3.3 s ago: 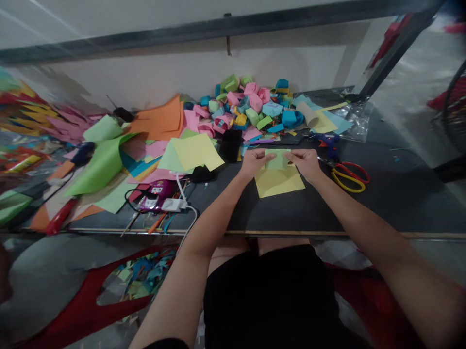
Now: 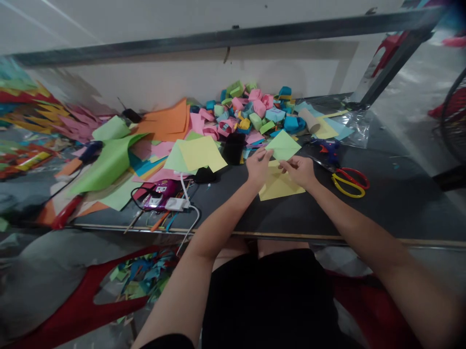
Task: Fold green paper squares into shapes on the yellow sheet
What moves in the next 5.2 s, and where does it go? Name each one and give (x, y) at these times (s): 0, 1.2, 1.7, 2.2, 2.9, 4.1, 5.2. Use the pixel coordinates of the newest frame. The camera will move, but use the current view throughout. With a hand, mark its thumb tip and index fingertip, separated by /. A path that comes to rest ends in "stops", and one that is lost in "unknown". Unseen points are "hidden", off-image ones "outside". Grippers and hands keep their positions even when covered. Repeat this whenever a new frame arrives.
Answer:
light green paper square: (283, 146) (279, 154) (281, 162) (282, 164) (280, 160) stops
left hand: (274, 148)/(274, 157) (282, 161)/(277, 159) (281, 161)/(266, 172) (282, 162)/(272, 170) (280, 159)/(278, 163) (275, 162)/(278, 159) (279, 159)/(277, 150)

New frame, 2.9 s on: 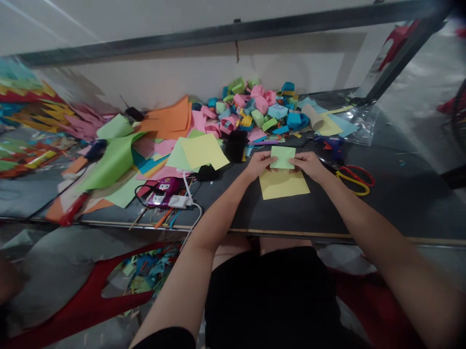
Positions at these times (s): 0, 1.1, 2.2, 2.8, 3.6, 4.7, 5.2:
light green paper square: (282, 157) (283, 159) (284, 157) (286, 151) (285, 149) (274, 149) (281, 151)
left hand: (282, 157)/(280, 160) (278, 160)/(280, 156) (281, 156)/(279, 147) (282, 155)/(281, 153) (286, 160)/(277, 169) (275, 157)/(267, 162) (286, 157)/(279, 166)
right hand: (284, 161)/(287, 164) (286, 159)/(290, 156) (289, 155)/(284, 149) (288, 152)/(288, 161) (285, 159)/(289, 160) (291, 160)/(287, 160) (283, 163)/(283, 165)

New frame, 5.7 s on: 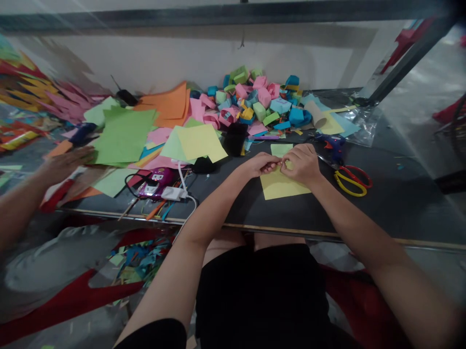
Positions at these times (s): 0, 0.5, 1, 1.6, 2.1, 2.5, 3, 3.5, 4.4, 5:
light green paper square: (281, 150) (279, 148) (281, 148) (274, 142) (284, 138) (295, 137) (288, 148) (289, 152) stops
left hand: (285, 159)/(276, 165) (287, 157)/(278, 162) (287, 157)/(279, 162) (276, 150)/(272, 157) (289, 150)/(285, 166) (285, 150)/(279, 134) (284, 154)/(283, 154) (282, 152)/(281, 154) (285, 155)/(285, 156) (282, 153)/(281, 154)
right hand: (284, 161)/(284, 163) (287, 156)/(286, 158) (292, 153)/(292, 155) (299, 147)/(301, 151) (288, 147)/(290, 151) (306, 139)/(303, 140) (294, 149)/(289, 150) (290, 153)/(289, 151) (291, 157)/(291, 157) (301, 155)/(300, 156)

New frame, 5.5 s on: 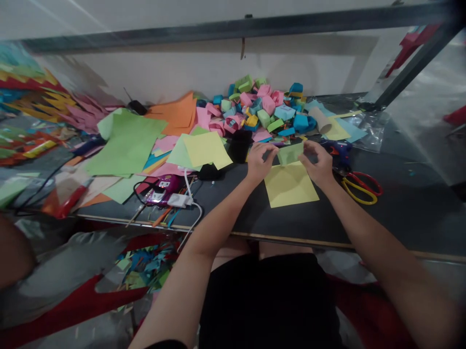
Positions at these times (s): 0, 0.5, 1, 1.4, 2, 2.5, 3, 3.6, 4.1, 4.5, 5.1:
light green paper square: (291, 154) (292, 155) (288, 155) (289, 154) (288, 156) (291, 162) (291, 157) (282, 161) (288, 157) stops
left hand: (277, 148)/(275, 152) (288, 161)/(287, 159) (280, 157)/(280, 156) (282, 160)/(284, 159) (283, 162)/(286, 159) (286, 165)/(290, 165) (282, 158)/(284, 158) (277, 149)/(277, 149) (289, 166)/(282, 144) (290, 171)/(283, 145) (287, 166)/(287, 142)
right hand: (301, 153)/(301, 148) (295, 156)/(291, 158) (296, 155)/(295, 153) (289, 161)/(290, 153) (293, 157)/(291, 157) (295, 165)/(295, 166) (307, 157)/(308, 157) (290, 159)/(292, 162) (295, 155)/(298, 158) stops

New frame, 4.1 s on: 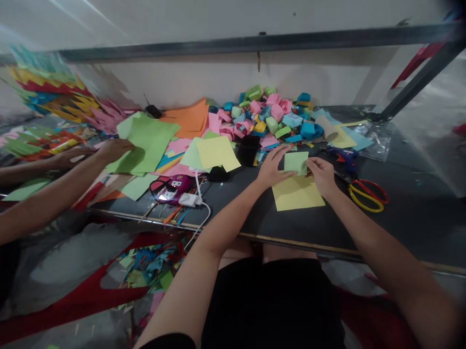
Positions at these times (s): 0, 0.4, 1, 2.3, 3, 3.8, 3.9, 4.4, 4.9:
left hand: (297, 171)/(290, 150) (297, 177)/(291, 151) (295, 171)/(295, 149) (298, 179)/(294, 153) (298, 177)/(290, 149) (284, 158)/(271, 134) (290, 164)/(279, 138) (294, 173)/(286, 146) (280, 151)/(279, 152)

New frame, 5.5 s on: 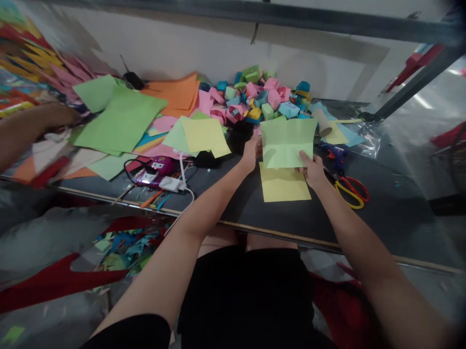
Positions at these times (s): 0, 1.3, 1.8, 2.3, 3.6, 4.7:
light green paper square: (287, 143) (288, 154) (297, 170) (291, 167) (288, 167) (287, 165)
left hand: (259, 128)/(269, 141) (287, 158)/(281, 159) (284, 167)/(293, 168) (282, 170)/(280, 174) (278, 160)/(275, 162) (277, 156)/(278, 155)
right hand: (300, 152)/(302, 162) (301, 157)/(298, 151) (294, 159)/(294, 161) (290, 173)/(293, 167) (292, 162)/(297, 165) (298, 163)/(296, 156)

